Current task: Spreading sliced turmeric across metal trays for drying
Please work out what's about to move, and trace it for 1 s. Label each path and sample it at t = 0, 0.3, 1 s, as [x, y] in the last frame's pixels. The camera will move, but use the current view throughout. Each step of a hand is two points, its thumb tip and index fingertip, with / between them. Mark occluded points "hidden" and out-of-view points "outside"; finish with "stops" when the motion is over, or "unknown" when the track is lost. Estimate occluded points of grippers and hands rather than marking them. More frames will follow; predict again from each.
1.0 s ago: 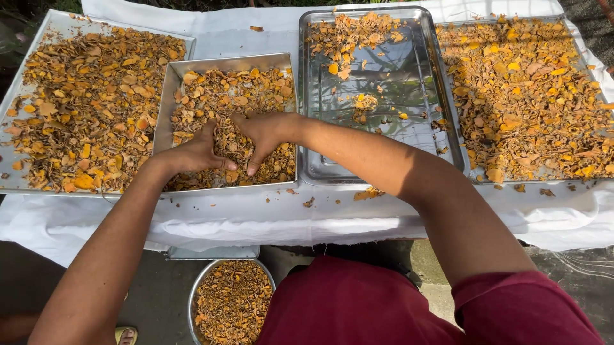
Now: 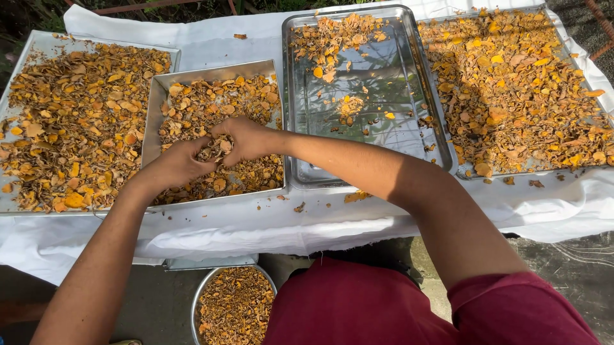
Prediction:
handful of sliced turmeric: [217, 148] [220, 157] [325, 26]
left hand: [221, 164]/[213, 144] [229, 175]/[220, 155] [325, 44]/[312, 23]
right hand: [225, 161]/[212, 135] [230, 171]/[217, 153] [326, 42]/[323, 21]

